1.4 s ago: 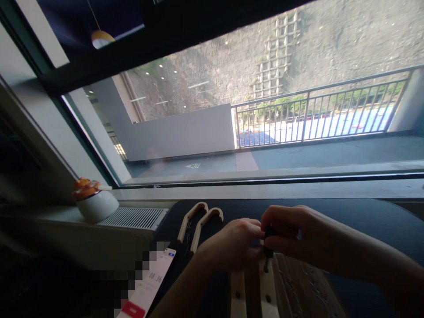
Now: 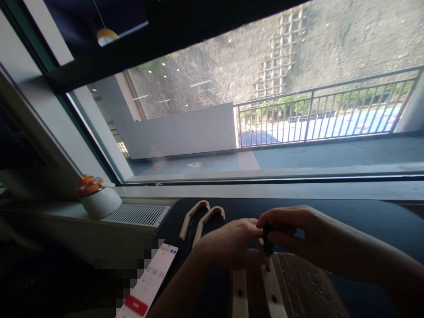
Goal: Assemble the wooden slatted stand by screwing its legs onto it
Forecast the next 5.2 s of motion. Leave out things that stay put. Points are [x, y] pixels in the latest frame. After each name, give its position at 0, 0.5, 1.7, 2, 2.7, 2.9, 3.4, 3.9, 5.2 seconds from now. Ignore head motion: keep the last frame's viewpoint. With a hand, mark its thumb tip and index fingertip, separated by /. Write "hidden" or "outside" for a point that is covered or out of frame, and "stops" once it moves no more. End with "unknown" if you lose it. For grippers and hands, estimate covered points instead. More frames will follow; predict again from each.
black-handled screwdriver: [268, 243] [267, 244] [257, 243] [267, 248] [267, 246] [268, 245] [269, 244] stops
wooden slatted stand with legs: [285, 285] [284, 285] [282, 294] [286, 293] [283, 290] stops
left hand: [270, 265]/[274, 254] [260, 256]/[267, 252] [265, 268]/[259, 253] [263, 256]/[258, 255] [260, 260]/[262, 253] [262, 265]/[268, 241] [274, 270]/[277, 264] [277, 269]/[277, 261] [277, 272]/[279, 264]
right hand: [267, 235]/[260, 235] [265, 237]/[262, 241] [257, 243]/[260, 254] [265, 242]/[264, 249] [264, 236]/[265, 245] [267, 237]/[265, 239] [264, 242]/[267, 243] [263, 239]/[267, 244] [269, 246]/[270, 249]

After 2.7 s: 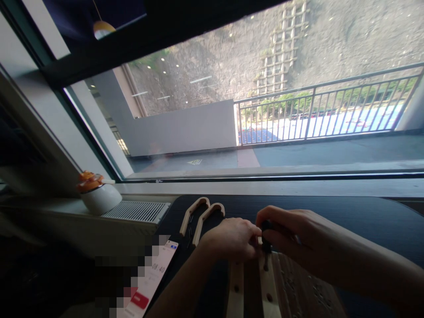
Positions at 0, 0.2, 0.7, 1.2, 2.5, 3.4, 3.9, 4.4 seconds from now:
left hand: [259, 255]/[261, 248] [261, 259]/[267, 236] [273, 264]/[275, 259] [275, 263]/[275, 256] [276, 266]/[278, 259] [275, 267]/[277, 256] [277, 268]/[279, 260] [276, 267]/[278, 260]
right hand: [264, 232]/[264, 240] [266, 233]/[264, 235] [263, 237]/[266, 239] [263, 234]/[266, 239] [268, 241]/[269, 245] [269, 239]/[256, 233] [268, 241]/[264, 240] [268, 240]/[264, 242]

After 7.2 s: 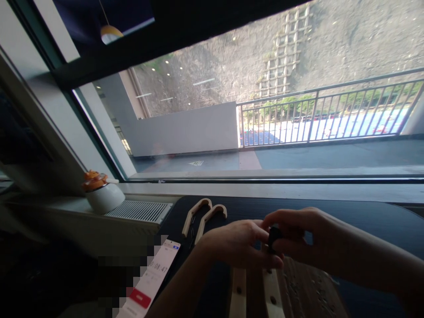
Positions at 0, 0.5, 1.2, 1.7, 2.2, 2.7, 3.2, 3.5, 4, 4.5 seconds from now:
black-handled screwdriver: [273, 242] [275, 244] [274, 243] [274, 243] [275, 245] [274, 244] [276, 248] [274, 246] [275, 248] [320, 316]
wooden slatted stand with legs: [285, 289] [285, 289] [285, 289] [285, 289] [285, 289] [285, 289] [285, 289] [285, 289] [287, 287] outside
left hand: [282, 270]/[280, 264] [285, 272]/[284, 265] [285, 271]/[283, 265] [283, 270]/[283, 264] [283, 272]/[286, 264] [284, 272]/[285, 266] [264, 244]/[267, 233] [252, 249]/[250, 224] [251, 255]/[242, 258] [262, 274]/[263, 266]
right hand: [271, 242]/[266, 242] [271, 242]/[274, 249] [272, 241]/[271, 246] [276, 242]/[269, 243] [281, 243]/[268, 243] [277, 241]/[266, 240] [280, 241]/[268, 239] [277, 239]/[261, 233] [275, 241]/[264, 237] outside/[308, 307]

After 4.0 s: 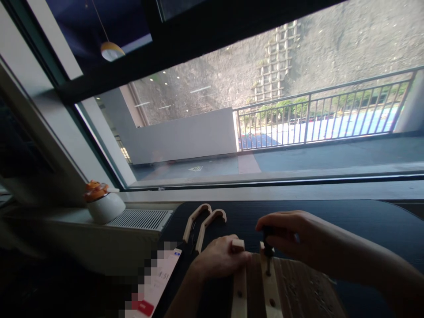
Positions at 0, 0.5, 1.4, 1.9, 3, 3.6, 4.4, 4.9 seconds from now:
black-handled screwdriver: [268, 246] [306, 304] outside outside outside outside outside outside
wooden slatted stand with legs: [283, 285] outside outside outside outside outside outside outside
left hand: [248, 256]/[241, 260] [258, 272]/[260, 266] outside/[245, 280] outside/[249, 275] outside/[249, 280] outside/[247, 276] outside/[249, 281] outside/[249, 279]
right hand: [268, 239]/[259, 236] outside/[295, 297] outside outside outside outside outside outside

